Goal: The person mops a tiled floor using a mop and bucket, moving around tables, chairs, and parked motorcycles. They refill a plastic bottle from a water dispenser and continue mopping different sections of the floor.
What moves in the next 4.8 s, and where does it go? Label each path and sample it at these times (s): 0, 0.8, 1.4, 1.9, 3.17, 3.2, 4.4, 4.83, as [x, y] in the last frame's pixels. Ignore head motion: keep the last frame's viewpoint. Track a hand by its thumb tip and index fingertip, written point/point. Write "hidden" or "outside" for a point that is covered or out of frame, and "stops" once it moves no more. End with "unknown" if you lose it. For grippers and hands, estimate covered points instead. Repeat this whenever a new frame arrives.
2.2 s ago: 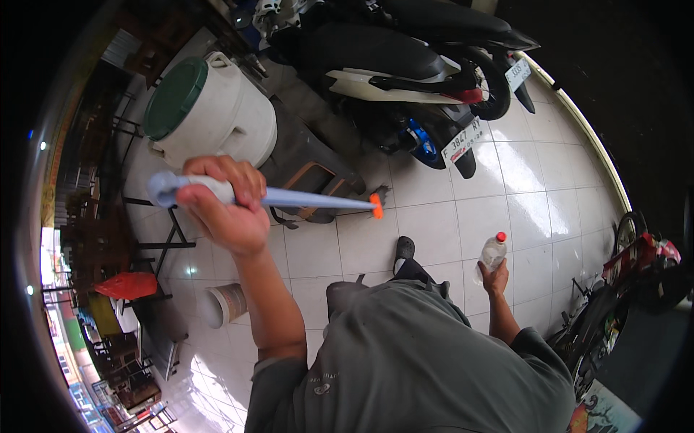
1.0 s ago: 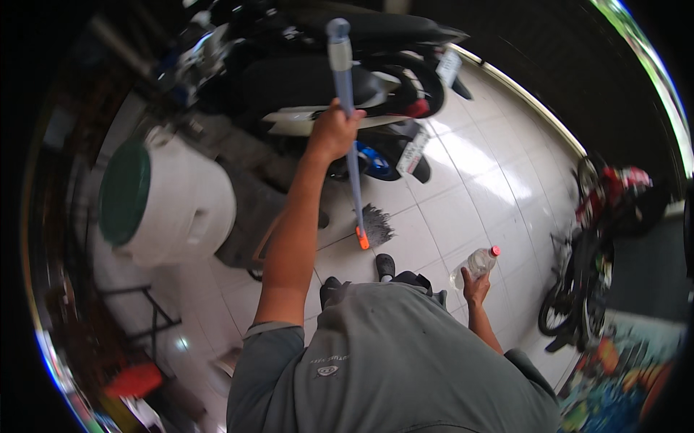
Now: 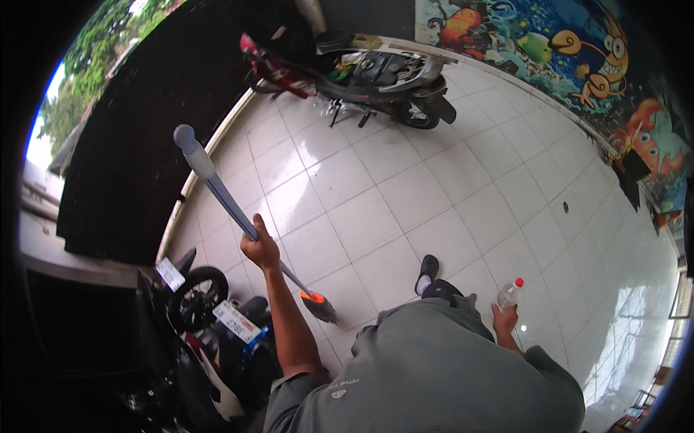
mop with blue handle: [266, 247] [389, 112] [407, 116] [351, 109] [357, 123] stops
clear plastic bottle: [507, 298] [533, 266] [519, 236] [520, 223] [513, 167] [512, 155] outside outside
red bottle cap: [519, 283] [551, 262] [542, 234] [540, 217] [533, 169] [534, 161] hidden outside
left hand: [256, 213]/[265, 234] [404, 77]/[396, 78] [418, 88]/[410, 78] [367, 63]/[362, 61] [484, 150]/[499, 132] [492, 150]/[506, 135] [412, 411]/[404, 432] outside
right hand: [494, 305]/[510, 300] [520, 259]/[535, 267] [507, 230]/[522, 239] [507, 219]/[522, 225] [499, 160]/[511, 169] [501, 151]/[514, 162] outside outside

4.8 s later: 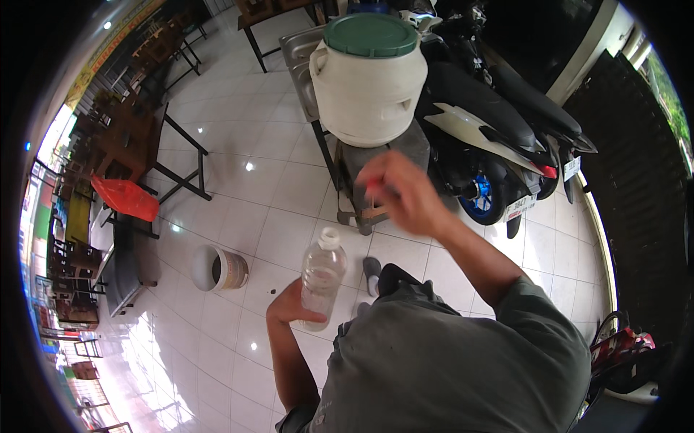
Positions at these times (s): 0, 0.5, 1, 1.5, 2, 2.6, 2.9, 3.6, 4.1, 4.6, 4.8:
clear plastic bottle: [322, 278] [237, 243] [289, 161] [313, 163] [324, 166] [330, 158] [330, 150] [332, 148] [333, 144] stops
red bottle cap: [374, 192] [400, 151] hidden hidden hidden hidden hidden hidden hidden hidden hidden
white water dispenser with green lid and red tap: [369, 81] [369, 81] [379, 73] [379, 79] [389, 86] stops
left hand: [324, 319]/[327, 278] [264, 253]/[244, 239] [298, 173]/[284, 158] [313, 176]/[310, 158] [320, 183]/[317, 165] [330, 171]/[325, 155] [331, 159]/[327, 145] [327, 159]/[328, 143] [331, 155]/[330, 140] [328, 152]/[330, 135] [330, 150]/[331, 133]
right hand: [372, 195]/[369, 178] [399, 153]/[405, 147] [322, 68]/[379, 48] [337, 68]/[378, 42] [371, 84]/[406, 41] [307, 86]/[311, 75] [317, 111]/[327, 111] [325, 113]/[327, 110] [327, 114]/[332, 113] [325, 113]/[327, 111] [309, 118]/[311, 106]

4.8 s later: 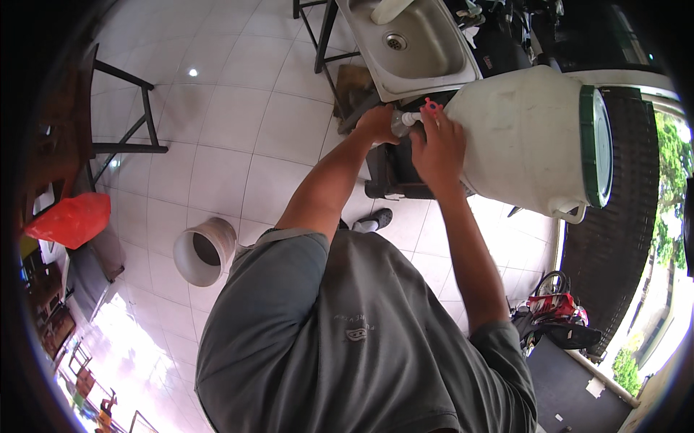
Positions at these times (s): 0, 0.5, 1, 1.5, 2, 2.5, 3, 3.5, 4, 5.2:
clear plastic bottle: [395, 126] [389, 122] [388, 124] [381, 120] [384, 125] [379, 125] [380, 116] [390, 121] stops
white water dispenser with green lid and red tap: [528, 140] [536, 139] [538, 129] [539, 139] stops
left hand: [395, 142]/[393, 112] [387, 134]/[401, 102] [383, 132]/[402, 93] [377, 126]/[392, 91] [381, 129]/[398, 92] [382, 134]/[398, 101] [381, 130]/[400, 101] [386, 133]/[405, 106] stops
right hand: [420, 134]/[427, 115] [609, 158]/[617, 158] [601, 160]/[601, 163] [522, 226]/[534, 225] [333, 307]/[328, 306] [376, 294]/[372, 295] [330, 291]/[321, 294] [364, 289]/[361, 289] [368, 280]/[364, 282] [363, 267]/[366, 271]

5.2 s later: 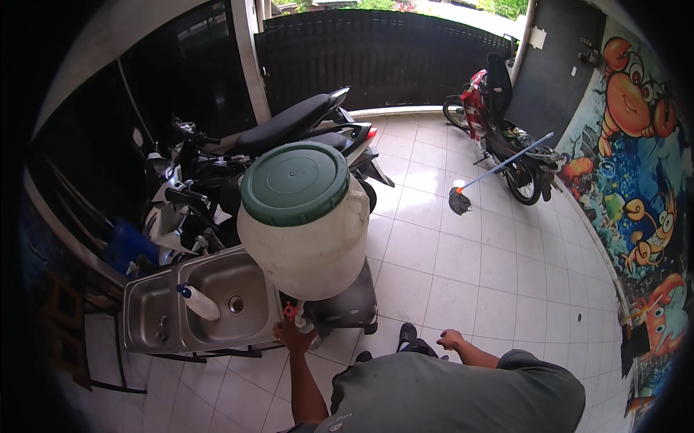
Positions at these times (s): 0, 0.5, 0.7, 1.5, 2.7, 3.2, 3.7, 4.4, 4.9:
right hand: [437, 342]/[442, 337] [439, 344]/[444, 343] [436, 343]/[441, 340] [448, 347]/[451, 342] stops

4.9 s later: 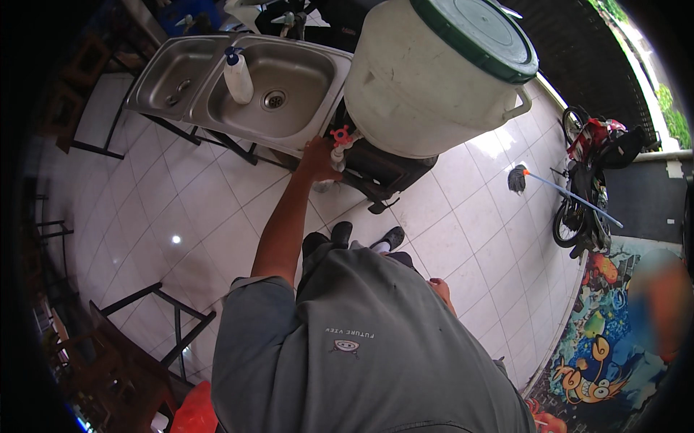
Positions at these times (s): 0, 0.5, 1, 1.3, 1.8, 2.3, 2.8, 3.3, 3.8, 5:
clear plastic bottle: [332, 169] [332, 169] [332, 169] [331, 169] [333, 169] [332, 172] [332, 172] [331, 163] [336, 180] [342, 178]
left hand: [337, 175]/[337, 146] [339, 177]/[338, 144] [340, 178]/[339, 146] [339, 176]/[339, 147] [340, 175]/[339, 146] [343, 174]/[341, 147] [347, 167]/[339, 150] [346, 163]/[340, 149] [365, 174]/[359, 155] [367, 176]/[360, 167]
right hand: [426, 282]/[431, 279] [427, 281]/[430, 279] [427, 278]/[431, 276] [426, 276]/[430, 273] [425, 277]/[430, 276] [425, 280]/[429, 278] [426, 280]/[430, 277] [409, 219]/[408, 209] [234, 84]/[263, 55] [246, 51]/[277, 41]

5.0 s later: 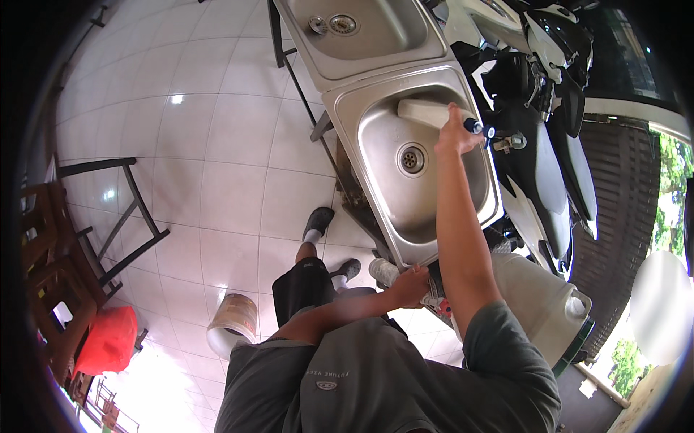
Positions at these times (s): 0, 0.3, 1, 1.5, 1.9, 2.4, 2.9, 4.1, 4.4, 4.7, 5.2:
clear plastic bottle: [401, 281] [401, 280] [400, 279] [399, 280] [398, 279] [401, 280] [401, 278] [401, 279] [400, 276] [400, 276] [379, 265]
white soap bottle with blue pump: [436, 115] [453, 123] [457, 137] [462, 164] [450, 185] [472, 190] [476, 169] [427, 118] [425, 125] [422, 126] [403, 140]
right hand: [454, 103]/[479, 123] [460, 106]/[494, 117] [467, 119]/[498, 129] [484, 160]/[502, 158] [479, 192]/[480, 192] [504, 207]/[494, 197] [509, 177]/[515, 187] [444, 94]/[464, 102] [444, 98]/[469, 104] [438, 102]/[456, 106] [387, 142]/[408, 142]

